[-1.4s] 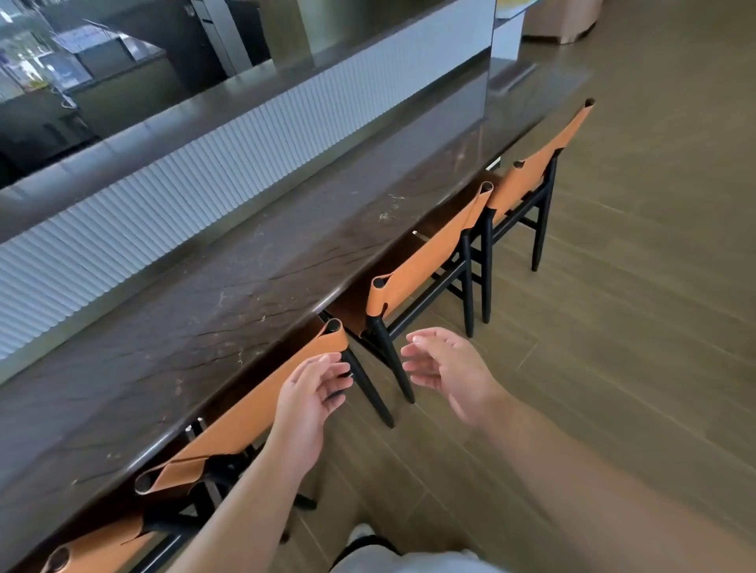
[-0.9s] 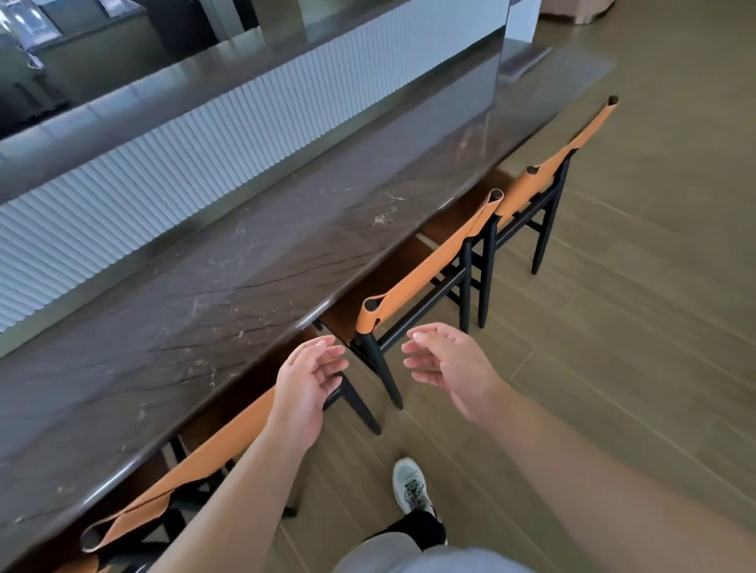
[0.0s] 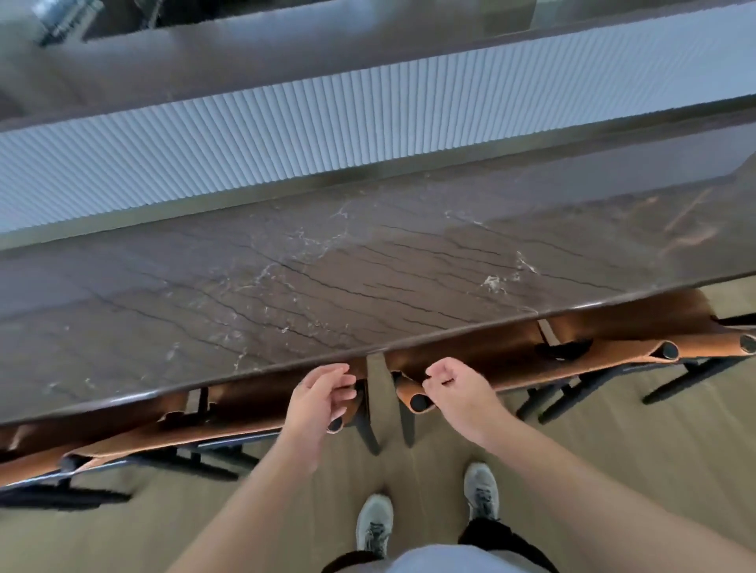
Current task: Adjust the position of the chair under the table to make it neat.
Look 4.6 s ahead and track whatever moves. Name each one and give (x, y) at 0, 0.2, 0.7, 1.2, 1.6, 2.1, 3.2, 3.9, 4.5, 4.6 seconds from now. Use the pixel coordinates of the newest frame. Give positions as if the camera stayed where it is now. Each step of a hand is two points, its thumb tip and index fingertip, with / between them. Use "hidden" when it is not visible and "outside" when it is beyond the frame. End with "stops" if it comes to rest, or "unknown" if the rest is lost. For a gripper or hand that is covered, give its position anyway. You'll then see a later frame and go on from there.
orange leather chair with black frame: (526, 364) (523, 365) (520, 368) (520, 366) (518, 371) (516, 369) (501, 376) stops
left hand: (337, 377)/(348, 369) (342, 377)/(350, 371) (343, 419)/(348, 397) (343, 418)/(353, 396) (348, 414)/(355, 397) (347, 413)/(354, 400) (444, 330)/(446, 322) (531, 391)/(525, 370) (632, 488)/(625, 460) (660, 478)/(648, 447)
right hand: (425, 380)/(426, 377) (410, 396)/(408, 382) (426, 405)/(412, 392) (416, 404)/(406, 391) (402, 403)/(398, 391) (400, 401)/(390, 386) (497, 321)/(486, 321) (585, 368)/(568, 363) (704, 445)/(681, 432) (740, 438)/(714, 425)

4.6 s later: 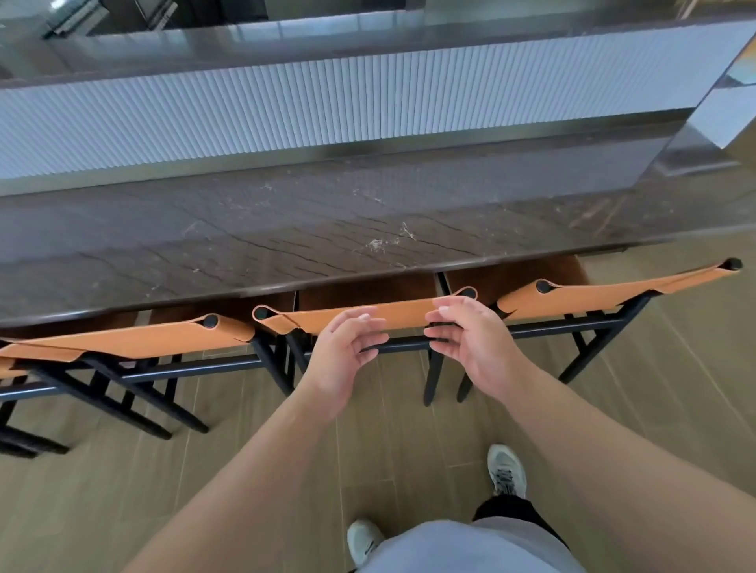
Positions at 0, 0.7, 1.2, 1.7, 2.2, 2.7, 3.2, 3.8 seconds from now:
orange leather chair with black frame: (372, 317) (372, 317) (372, 317) (366, 315) (354, 321) stops
orange leather chair with black frame: (600, 300) (600, 300) (600, 300) (587, 311) (588, 315) (589, 316) (588, 314) (583, 313)
left hand: (367, 320)/(380, 312) (529, 253)/(522, 250) (550, 254)/(544, 251) (495, 281)/(485, 270) (475, 300)/(476, 290) (474, 294)/(474, 293) stops
right hand: (445, 309)/(433, 303) (570, 256)/(563, 252) (562, 249)/(556, 249) (538, 298)/(527, 286) (542, 300)/(533, 294) (541, 297)/(535, 293) (534, 294)/(530, 289) (530, 289)/(524, 285)

